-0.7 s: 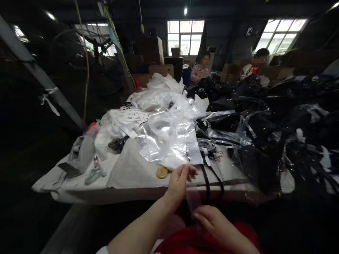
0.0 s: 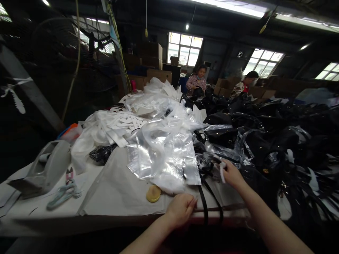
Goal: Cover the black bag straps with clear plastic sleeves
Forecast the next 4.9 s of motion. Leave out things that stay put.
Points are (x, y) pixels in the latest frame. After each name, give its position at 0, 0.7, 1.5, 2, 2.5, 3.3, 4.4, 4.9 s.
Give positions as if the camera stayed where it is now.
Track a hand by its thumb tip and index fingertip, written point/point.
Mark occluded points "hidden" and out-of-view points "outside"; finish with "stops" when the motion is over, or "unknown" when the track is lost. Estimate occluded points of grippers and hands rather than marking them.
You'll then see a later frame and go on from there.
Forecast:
clear plastic sleeve: (197, 205) (197, 203) hidden hidden hidden (178, 229) (204, 237) (201, 241)
coiled strap in clear plastic: (208, 164) (199, 159) (212, 196) (202, 65) hidden hidden hidden hidden
right hand: (218, 167)/(216, 164) (205, 171)/(200, 165) (228, 183)/(225, 180) (198, 88)/(197, 95) (203, 190)/(199, 184) (170, 210)/(168, 207) (204, 226)/(208, 235) (196, 236)/(205, 244)

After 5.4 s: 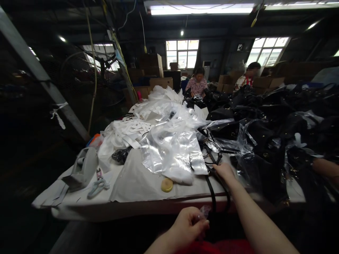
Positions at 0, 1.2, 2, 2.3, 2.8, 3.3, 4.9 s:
clear plastic sleeve: (203, 213) (237, 248) (218, 215) (221, 220) (220, 224) (220, 223) (232, 218)
black strap with gold clasps: (221, 178) (248, 233) (246, 209) (267, 211) (269, 219) (262, 214) (251, 210)
left hand: (211, 222)/(206, 230) (238, 251)/outside (226, 229)/(217, 228) (224, 228)/(217, 231) (224, 236)/(215, 233) (229, 241)/(229, 231) (237, 227)/(231, 229)
right hand: (212, 161)/(220, 167) (260, 253)/(252, 251) (262, 197)/(244, 198) (296, 203)/(271, 201) (310, 209)/(283, 207) (294, 201)/(270, 200) unknown

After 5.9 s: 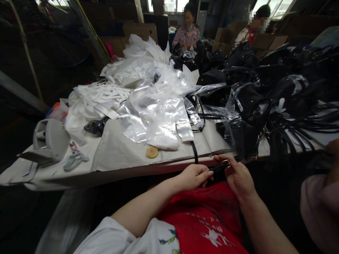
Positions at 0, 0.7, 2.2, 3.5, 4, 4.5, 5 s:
clear plastic sleeve: (213, 171) (211, 176) (213, 174) hidden (213, 166) (218, 148) (237, 107)
black strap with gold clasps: (220, 167) (229, 168) (225, 167) (222, 163) (231, 160) (233, 133) (246, 91)
left hand: (214, 173)/(211, 182) (208, 175)/(213, 185) (214, 167)/(217, 178) unknown
right hand: (229, 157)/(220, 157) (252, 151)/(237, 153) (238, 155)/(225, 151) (247, 155)/(229, 146) (260, 144)/(241, 138) (275, 102)/(244, 107) outside/(301, 16)

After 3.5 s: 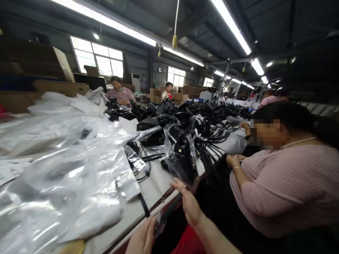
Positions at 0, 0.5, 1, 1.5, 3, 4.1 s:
clear plastic sleeve: hidden (161, 217) (161, 192) (163, 149) outside (183, 119)
black strap with gold clasps: (172, 205) (177, 197) (169, 170) (165, 137) outside (183, 119)
right hand: (179, 189)/(169, 184) (184, 174)/(175, 173) (171, 147)/(160, 153) (167, 102)/(154, 114) (196, 216)/(195, 224) (160, 149)/(160, 147)

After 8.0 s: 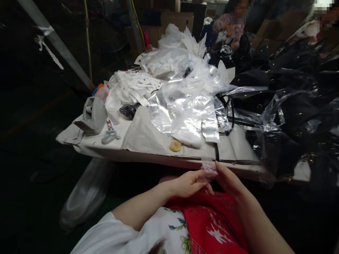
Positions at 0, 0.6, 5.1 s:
clear plastic sleeve: (209, 168) (222, 170) (90, 156)
black strap with gold clasps: (232, 116) (232, 116) (192, 194)
left hand: (209, 183)/(217, 177) (231, 184)/(221, 186) (60, 140)/(63, 142)
right hand: (215, 162)/(207, 169) (222, 173)/(228, 179) (263, 204)/(263, 218)

